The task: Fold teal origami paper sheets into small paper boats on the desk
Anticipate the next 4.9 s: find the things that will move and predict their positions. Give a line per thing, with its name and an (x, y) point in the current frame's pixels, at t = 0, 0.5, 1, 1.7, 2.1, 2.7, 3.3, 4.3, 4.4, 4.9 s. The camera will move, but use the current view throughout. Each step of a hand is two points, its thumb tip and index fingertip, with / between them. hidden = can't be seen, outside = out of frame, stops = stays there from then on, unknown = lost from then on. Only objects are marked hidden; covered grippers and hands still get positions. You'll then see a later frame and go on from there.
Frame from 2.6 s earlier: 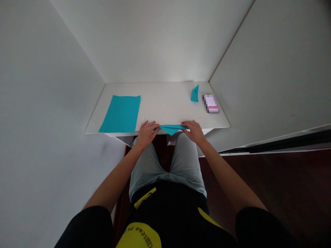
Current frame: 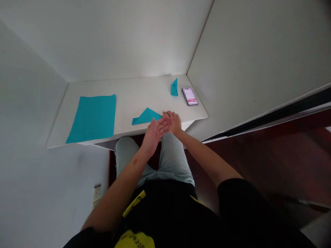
left hand: (153, 114)/(170, 117) (147, 115)/(175, 116) (161, 118)/(191, 122) (163, 122)/(197, 122) (156, 121)/(196, 122) (138, 118)/(159, 116) (140, 128)/(139, 118) (138, 125)/(140, 124) (139, 125)/(140, 122) (147, 126)/(139, 113)

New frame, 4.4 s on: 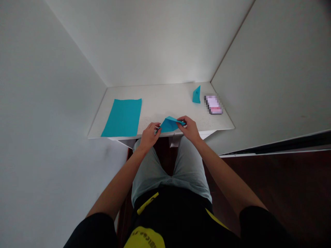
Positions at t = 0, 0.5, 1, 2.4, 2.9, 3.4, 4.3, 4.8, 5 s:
left hand: (160, 128)/(160, 125) (167, 130)/(160, 117) (164, 133)/(165, 126) (164, 123)/(163, 122) (163, 128)/(168, 123) (165, 136)/(168, 126) (161, 126)/(165, 125) (164, 132)/(167, 126) (165, 133)/(167, 126)
right hand: (177, 122)/(177, 120) (170, 129)/(164, 126) (174, 132)/(172, 124) (175, 122)/(174, 119) (173, 124)/(170, 120) (176, 134)/(173, 123) (181, 123)/(175, 122) (169, 131)/(166, 122) (177, 130)/(175, 120)

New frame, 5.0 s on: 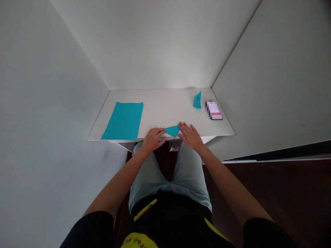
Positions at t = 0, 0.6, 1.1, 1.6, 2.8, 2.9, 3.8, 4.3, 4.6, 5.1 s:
teal folded origami paper: (173, 131) (173, 128) (171, 124) (172, 125) (176, 130) (177, 130) (168, 128) (168, 128) (167, 131) (169, 124)
left hand: (165, 137)/(167, 131) (170, 127)/(170, 122) (168, 121)/(166, 121) (169, 122)/(167, 123) (171, 123)/(171, 125) (167, 119)/(171, 124) (163, 126)/(165, 123) (167, 129)/(166, 126) (167, 125)/(166, 125) (158, 119)/(159, 119)
right hand: (177, 134)/(176, 124) (179, 133)/(180, 122) (174, 127)/(173, 120) (176, 127)/(175, 120) (173, 128)/(173, 120) (174, 127)/(172, 121) (171, 128)/(169, 122) (170, 129)/(169, 122) (168, 127)/(169, 127) (178, 119)/(179, 121)

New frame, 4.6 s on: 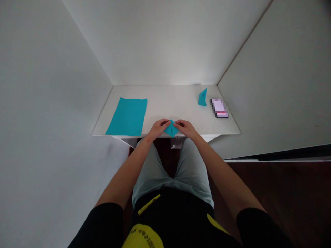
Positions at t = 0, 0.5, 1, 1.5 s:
teal folded origami paper: (172, 128) (174, 121) (178, 120) (185, 119)
left hand: (171, 122)/(170, 122) (163, 115)/(164, 116) (169, 121)/(164, 115) (181, 127)/(180, 123)
right hand: (173, 125)/(173, 124) (183, 116)/(184, 119) (191, 117)/(193, 119) (189, 121)/(190, 120)

